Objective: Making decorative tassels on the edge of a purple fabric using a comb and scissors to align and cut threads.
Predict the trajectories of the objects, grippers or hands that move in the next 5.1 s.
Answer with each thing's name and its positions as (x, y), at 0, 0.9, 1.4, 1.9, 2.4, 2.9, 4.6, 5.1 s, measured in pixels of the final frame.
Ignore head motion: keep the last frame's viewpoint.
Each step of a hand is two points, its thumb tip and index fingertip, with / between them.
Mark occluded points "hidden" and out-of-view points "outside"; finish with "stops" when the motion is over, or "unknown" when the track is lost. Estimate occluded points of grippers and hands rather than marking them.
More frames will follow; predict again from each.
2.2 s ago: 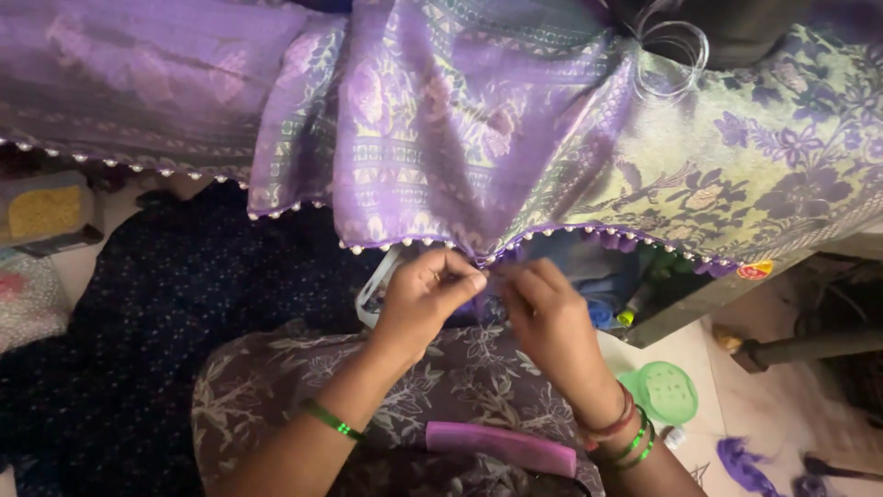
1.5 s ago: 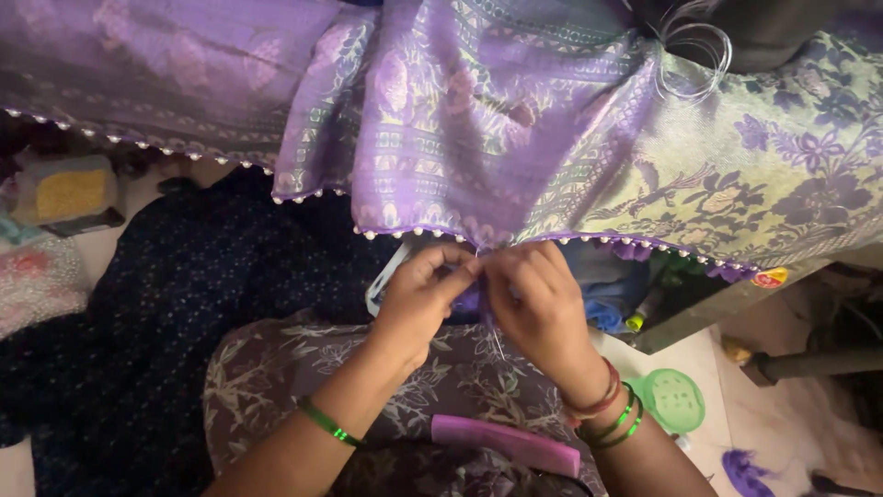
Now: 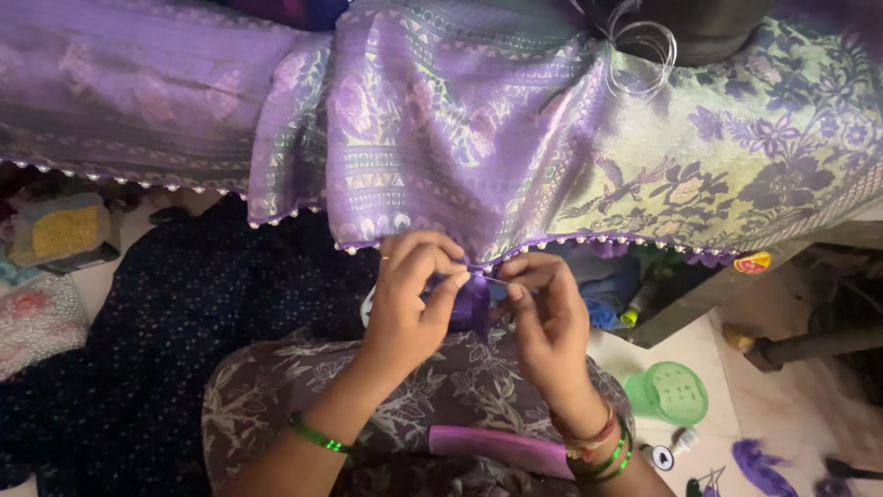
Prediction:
purple patterned fabric with beaded edge: (462, 145) (463, 125) (429, 122) (439, 119) (420, 125) (455, 114) (463, 127) (463, 127)
large black-handled scissors: hidden hidden hidden (583, 420) (535, 332) (602, 331) (586, 339) hidden
small bundle of purple threads: (475, 301) (462, 272) (444, 236) (456, 230) (449, 249) (477, 224) (439, 281) (509, 372)
left hand: (466, 279)/(459, 275) (456, 283)/(453, 282) (451, 240)/(444, 243) (447, 225)/(437, 230) (431, 243)/(424, 249) (469, 224)/(468, 212) (437, 263)/(447, 267) (494, 348)/(508, 358)
right hand: (506, 287)/(507, 281) (501, 396)/(497, 379) unknown

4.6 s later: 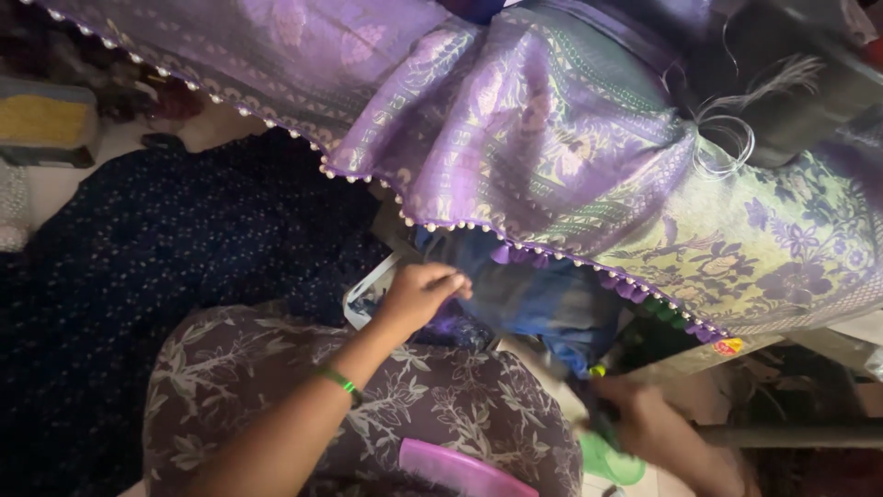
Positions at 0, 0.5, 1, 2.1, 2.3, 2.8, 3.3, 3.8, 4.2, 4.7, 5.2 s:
small bundle of purple threads: (455, 300) (499, 403) (472, 350) hidden hidden hidden (459, 341) hidden hidden hidden hidden
black cylindrical weight: (786, 90) (786, 90) (786, 90) (786, 90) (786, 90) (786, 90) (786, 90) (786, 90) (786, 90) (821, 107) (691, 80)
coil of silver thread: (720, 141) (720, 141) (720, 141) (720, 141) (720, 141) (720, 141) (720, 141) (720, 141) (720, 141) (743, 168) (613, 122)
left hand: (459, 282)/(465, 288) (507, 373)/(518, 387) (480, 319)/(486, 308) (432, 378)/(423, 373) (429, 382)/(422, 375) (441, 331)/(433, 322) (453, 343)/(444, 340) (474, 371)/(459, 363) (479, 335)/(473, 325) (748, 167)/(766, 171) (615, 119)/(626, 108)
right hand: (581, 426)/(581, 400) (488, 453)/(485, 409) (488, 393)/(478, 371) (454, 336)/(459, 330) (453, 339)/(456, 339) (447, 347)/(450, 342) (478, 325)/(480, 326) (548, 344)/(562, 348) (599, 457)/(605, 433) (867, 80)/(868, 86) (757, 25)/(739, 60)

